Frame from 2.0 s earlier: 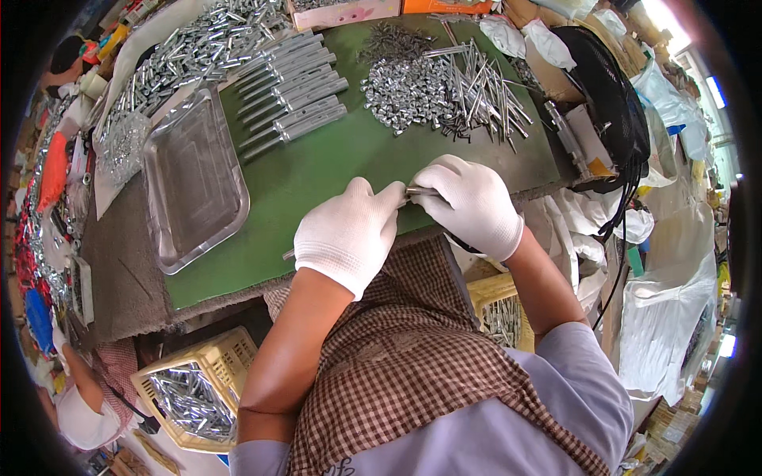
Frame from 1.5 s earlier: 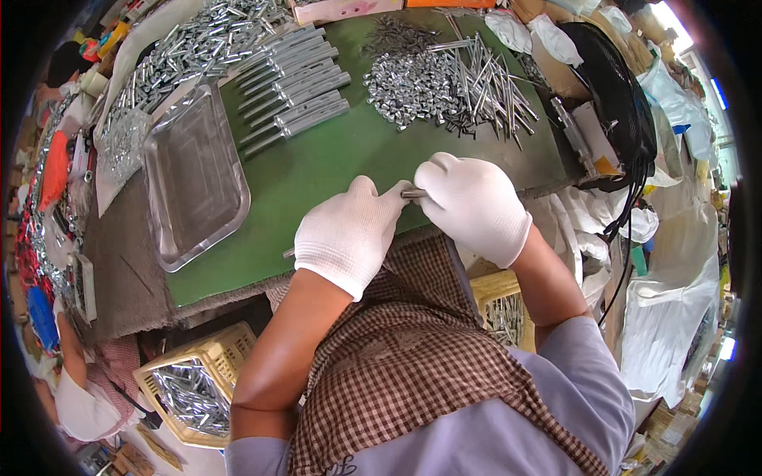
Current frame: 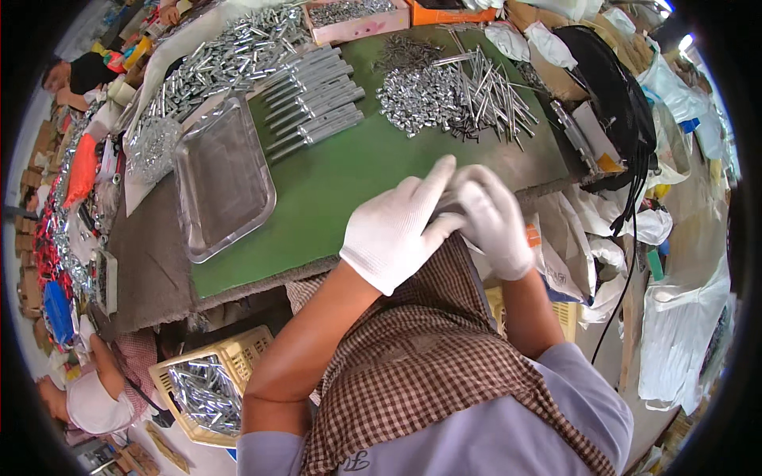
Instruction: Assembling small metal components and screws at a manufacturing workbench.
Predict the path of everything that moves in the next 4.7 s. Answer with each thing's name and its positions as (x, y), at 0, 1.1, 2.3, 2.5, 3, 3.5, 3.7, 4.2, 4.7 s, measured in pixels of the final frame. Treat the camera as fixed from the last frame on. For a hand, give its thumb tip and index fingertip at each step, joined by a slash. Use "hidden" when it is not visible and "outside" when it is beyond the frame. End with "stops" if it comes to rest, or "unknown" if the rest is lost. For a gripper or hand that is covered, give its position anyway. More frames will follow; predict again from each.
metal tube and rod assembly: (438, 207) (400, 195) (388, 213) stops
slim metal hand tool: (467, 198) (456, 182) (446, 118) (437, 194) (460, 116) (455, 146) (440, 188) (450, 161) (448, 126)
left hand: (451, 219)/(446, 164) (394, 211)/(398, 178) (398, 213)/(402, 201) stops
right hand: (463, 182)/(451, 178) (437, 185)/(432, 191) (435, 127)/(434, 120) (428, 201)/(427, 192) (451, 118)/(460, 115) (452, 153)/(454, 145) (431, 197)/(431, 182) (431, 170)/(441, 160) (442, 134)/(451, 126)

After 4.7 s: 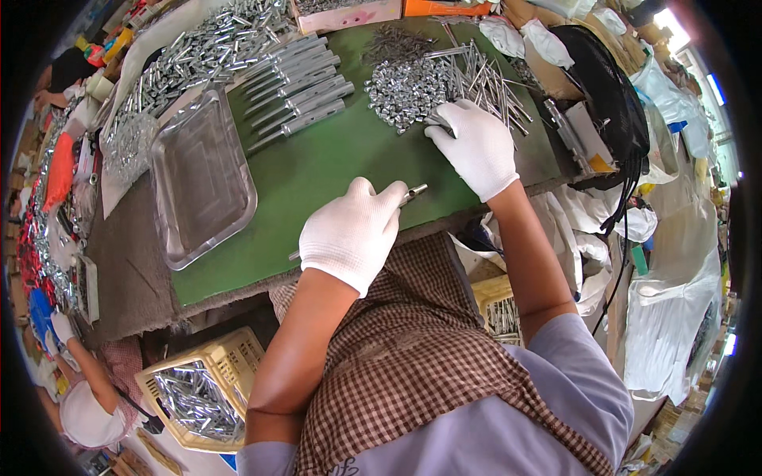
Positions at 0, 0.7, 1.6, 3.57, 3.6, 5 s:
metal tube and rod assembly: (376, 213) (373, 214) (375, 212) (226, 273) (227, 282) (322, 295)
slim metal hand tool: (439, 123) (427, 193) (458, 139) (535, 41) (503, 50) hidden
stained white rag: (502, 37) (502, 37) (502, 37) (488, 20) (438, 28) (275, 179)
left hand: (388, 211)/(392, 199) (389, 212)/(390, 199) (390, 212)/(398, 188) (220, 275)/(215, 256) (222, 289)/(217, 272) (326, 302)/(319, 286)
right hand: (433, 131)/(442, 122) (424, 193)/(425, 184) (453, 120)/(423, 138) (504, 43)/(494, 30) (475, 42)/(456, 37) (288, 173)/(285, 182)

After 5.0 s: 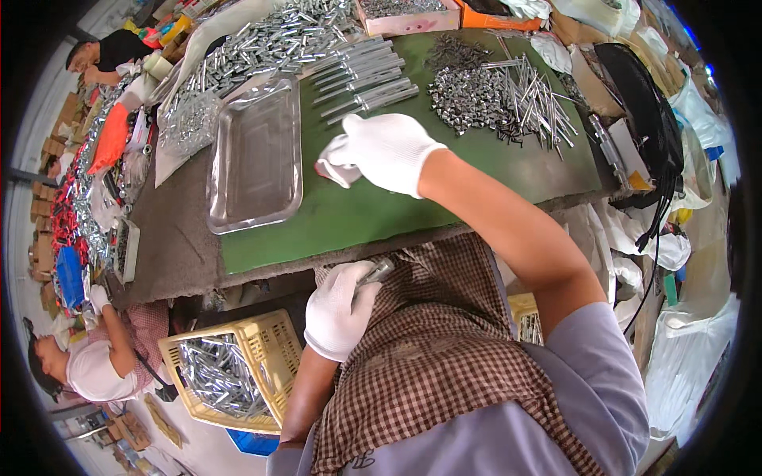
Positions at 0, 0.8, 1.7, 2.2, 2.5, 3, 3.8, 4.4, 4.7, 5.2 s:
metal tube and rod assembly: (369, 278) (400, 256) (416, 202) (433, 197) (429, 193) (444, 190) (431, 207) stops
slim metal hand tool: hidden (609, 66) (474, 186) (485, 182) (497, 179) (498, 177) (498, 160) (497, 148) (483, 129) (489, 163)
stained white rag: (338, 164) (589, 45) (585, 52) stops
left hand: (372, 285)/(368, 269) (403, 265)/(400, 245) (417, 218)/(413, 192) (437, 214)/(435, 169) (426, 212)/(425, 167) (426, 203)/(443, 180) (440, 207)/(446, 197) stops
right hand: (350, 160)/(346, 169) (597, 58)/(605, 48) (455, 194)/(456, 206) (469, 188)/(465, 202) (473, 191)/(471, 189) (475, 189)/(474, 181) (477, 94)/(472, 89) (484, 150)/(487, 150) (478, 129)/(486, 131) (479, 166)/(481, 161)

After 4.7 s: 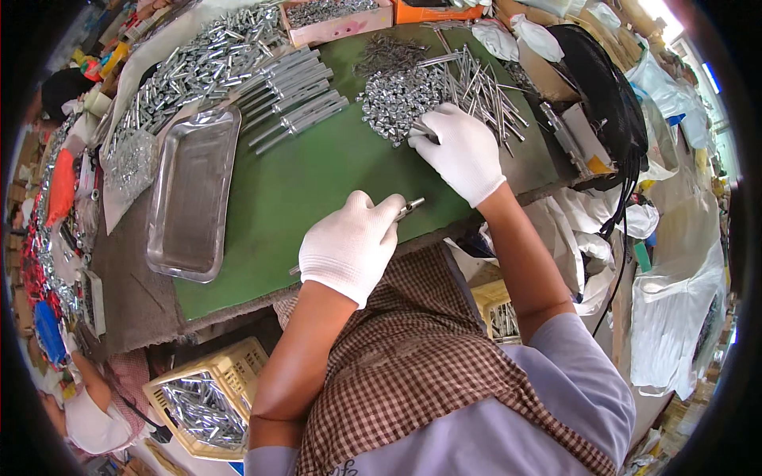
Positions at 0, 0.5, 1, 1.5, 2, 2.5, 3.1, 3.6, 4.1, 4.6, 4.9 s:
stainless steel tray: (193, 193) (193, 193) (193, 193) (193, 193) (193, 193) (193, 193) (193, 193) (183, 221) (165, 239) (174, 243) (139, 293)
slim metal hand tool: (425, 133) (434, 172) (427, 201) (427, 200) (444, 177) (456, 176) (456, 174) (456, 172) (438, 174) (445, 179) (446, 177)
left hand: (385, 224)/(391, 212) (385, 224)/(391, 211) (387, 226)/(393, 207) (387, 228)/(395, 206) (386, 229)/(391, 209) (398, 225)/(386, 191) (332, 241)/(319, 211) (217, 287)/(205, 266) (294, 183)/(282, 144) (216, 295)/(201, 276) (176, 314)/(163, 305)
right hand: (419, 135)/(428, 136) (423, 177)/(424, 170) (423, 208)/(427, 198) (425, 204)/(430, 192) (459, 139)/(443, 188) (467, 144)/(436, 170) (562, 252)/(562, 254) (440, 175)/(418, 165) (424, 180)/(411, 172) (434, 181)/(422, 173) (437, 179)/(425, 171)

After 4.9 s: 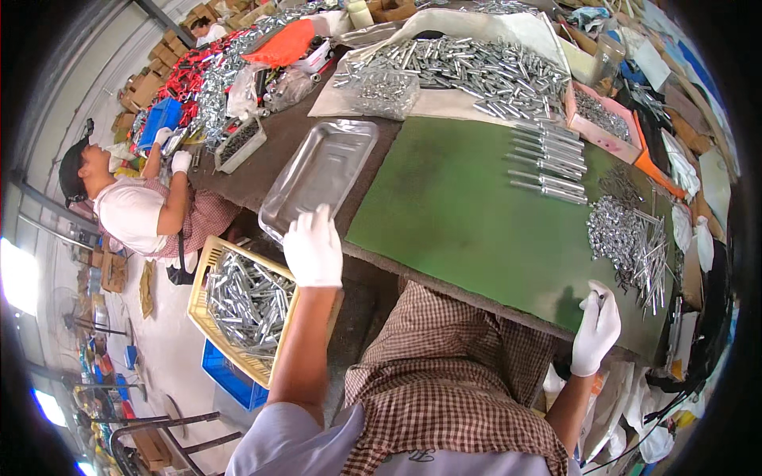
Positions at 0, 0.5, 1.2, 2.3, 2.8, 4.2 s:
metal tube and rod assembly: hidden hidden (549, 144) (551, 265) (552, 281) (549, 258)
slim metal hand tool: (600, 301) (588, 302) (577, 309) (596, 281) (588, 295) (643, 300)
left hand: (330, 223)/(325, 208) (531, 174)/(525, 143) (571, 157)/(550, 138) (547, 275)/(551, 260) (542, 294)/(552, 273) (555, 268)/(573, 244)
right hand: (594, 298)/(591, 287) (582, 297)/(584, 288) (574, 301)/(580, 290) (591, 284)/(592, 273) (583, 299)/(569, 289) (634, 295)/(623, 309)

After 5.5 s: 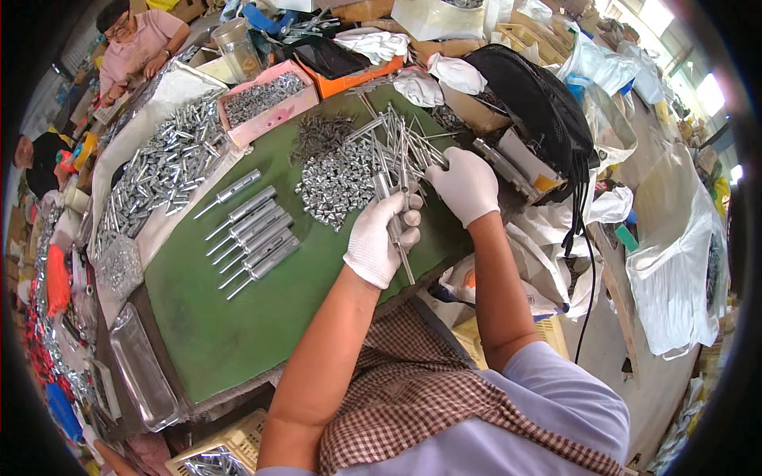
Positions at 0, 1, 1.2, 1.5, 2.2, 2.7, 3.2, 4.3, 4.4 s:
metal tube and rod assembly: (387, 202) (388, 205) (389, 205) (388, 204) (394, 201) (400, 257) (303, 395) (380, 362) (381, 371)
slim metal hand tool: hidden (466, 203) (459, 201) (451, 170) (447, 146) hidden hidden (547, 286) (501, 291)
steel bolt with thin rod: (401, 244) (402, 249) (403, 250) (404, 250) (407, 248) (429, 257) (321, 381) hidden hidden
left hand: (399, 194)/(411, 189) (399, 195)/(414, 193) (400, 194)/(415, 193) (404, 196)/(410, 197) (415, 196)/(414, 195) (423, 266)/(423, 274) (315, 393)/(318, 395) (383, 370)/(384, 353) (392, 378)/(387, 353)
right hand: (436, 168)/(448, 170) (450, 204)/(445, 189) (447, 201)/(444, 188) (439, 182)/(442, 181) (432, 149)/(443, 156) (459, 161)/(461, 149) (345, 362)/(332, 341) (536, 281)/(529, 272) (485, 287)/(471, 277)

